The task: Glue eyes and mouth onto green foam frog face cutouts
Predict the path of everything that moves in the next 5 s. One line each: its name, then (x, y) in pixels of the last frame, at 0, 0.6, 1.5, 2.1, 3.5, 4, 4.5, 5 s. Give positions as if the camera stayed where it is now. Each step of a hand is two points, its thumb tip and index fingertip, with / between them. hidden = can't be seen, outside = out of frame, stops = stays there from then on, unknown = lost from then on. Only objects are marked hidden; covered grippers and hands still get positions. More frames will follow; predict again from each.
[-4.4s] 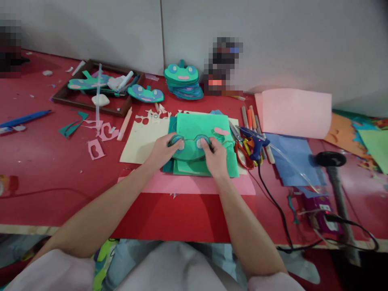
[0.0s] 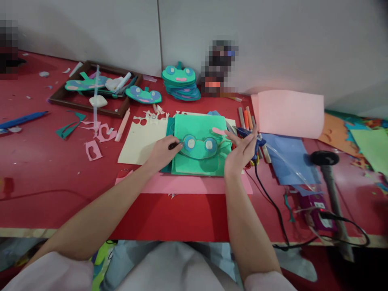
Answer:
pink foam mouth: (219, 131) (219, 131) (216, 131) (230, 122) (196, 151) stops
blue hot glue gun: (255, 141) (255, 141) (255, 141) (255, 141) (255, 141) (255, 141) (254, 140) (270, 135)
left hand: (182, 145)/(179, 149) (181, 145)/(178, 150) (181, 147)/(178, 148) (180, 143)/(180, 140) (189, 151)/(188, 152) (190, 155)/(192, 154) (176, 136)/(177, 135) (202, 172)/(207, 156)
right hand: (250, 136)/(256, 125) (229, 139)/(232, 126) (221, 139)/(217, 131) (225, 135)/(223, 124) (201, 146)/(205, 138) (218, 144)/(219, 141) (251, 147)/(257, 151) (269, 147)/(268, 149)

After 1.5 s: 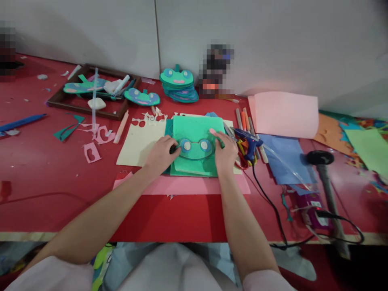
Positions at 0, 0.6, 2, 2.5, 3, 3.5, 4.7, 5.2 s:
pink foam mouth: (214, 133) (227, 123) (194, 152) stops
blue hot glue gun: (250, 141) (250, 141) (250, 141) (250, 141) (251, 141) (266, 136) (227, 147) (221, 148)
left hand: (180, 149)/(177, 150) (178, 145)/(178, 142) (187, 153)/(186, 153) (188, 156)/(190, 156) (174, 138)/(175, 136) (200, 173)/(205, 157) (199, 180)/(201, 166) (199, 180)/(200, 165)
right hand: (219, 140)/(215, 133) (222, 137)/(221, 126) (199, 147)/(203, 140) (216, 145)/(217, 142) (249, 147)/(254, 151) (266, 147)/(264, 149) (223, 159)/(234, 150) (223, 161)/(231, 152)

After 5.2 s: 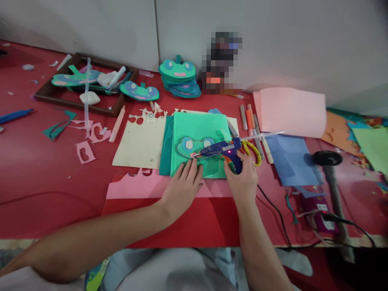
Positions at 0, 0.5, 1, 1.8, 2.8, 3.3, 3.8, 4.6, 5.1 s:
blue hot glue gun: (226, 149) (226, 150) (226, 150) (235, 149) (239, 149) (242, 147) (259, 144) (270, 136) (250, 144)
right hand: (227, 162)/(235, 153) (228, 163)/(233, 154) (230, 162)/(234, 154) (238, 162)/(242, 154) (242, 161)/(246, 152) (242, 159)/(250, 153) (241, 156)/(264, 153) (260, 145)/(275, 147) (242, 160)/(259, 154)

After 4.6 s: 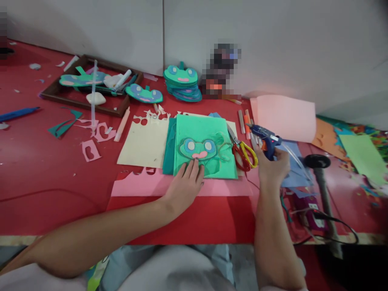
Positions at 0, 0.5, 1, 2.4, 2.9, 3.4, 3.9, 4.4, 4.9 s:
blue hot glue gun: (267, 138) (249, 145) (238, 155) (254, 142) stops
right hand: (258, 147)/(271, 149) (241, 160)/(257, 156) (231, 168)/(246, 161) (219, 152)/(212, 148) (210, 152)/(206, 152) (243, 139)/(243, 139) (267, 157)/(264, 161) (297, 165)/(293, 168) (226, 181)/(223, 182)

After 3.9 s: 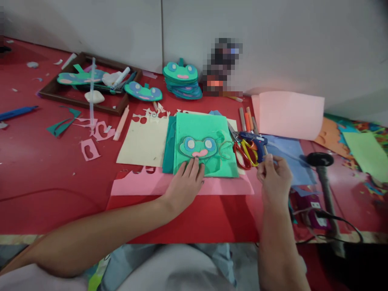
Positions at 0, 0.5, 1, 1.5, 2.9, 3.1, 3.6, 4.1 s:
right hand: (269, 155)/(266, 159) (300, 163)/(296, 167) (227, 180)/(224, 180) (219, 160)/(217, 142) (241, 152)/(237, 160) (255, 141)/(251, 148) (256, 134)/(261, 127) (221, 142)/(219, 138)

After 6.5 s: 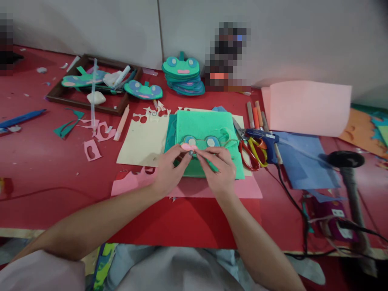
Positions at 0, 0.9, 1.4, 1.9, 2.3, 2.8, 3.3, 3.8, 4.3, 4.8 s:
pink foam mouth: (189, 147) (193, 150) (193, 151) (197, 152) (206, 149) (205, 151) (208, 154) (203, 153) stops
left hand: (191, 154)/(195, 150) (190, 157)/(196, 156) (191, 159)/(197, 161) (192, 161)/(198, 164) (191, 156)/(193, 155) (192, 156)/(193, 158) (195, 158)/(195, 159) (192, 152)/(192, 154) stops
right hand: (202, 156)/(196, 150) (198, 158)/(197, 157) (199, 157)/(198, 157) (199, 158)/(201, 160) (212, 150)/(211, 152) (213, 149)/(216, 149) (216, 150)/(217, 148) (215, 149)/(216, 151) (216, 147)/(215, 148) (211, 149)/(213, 151)

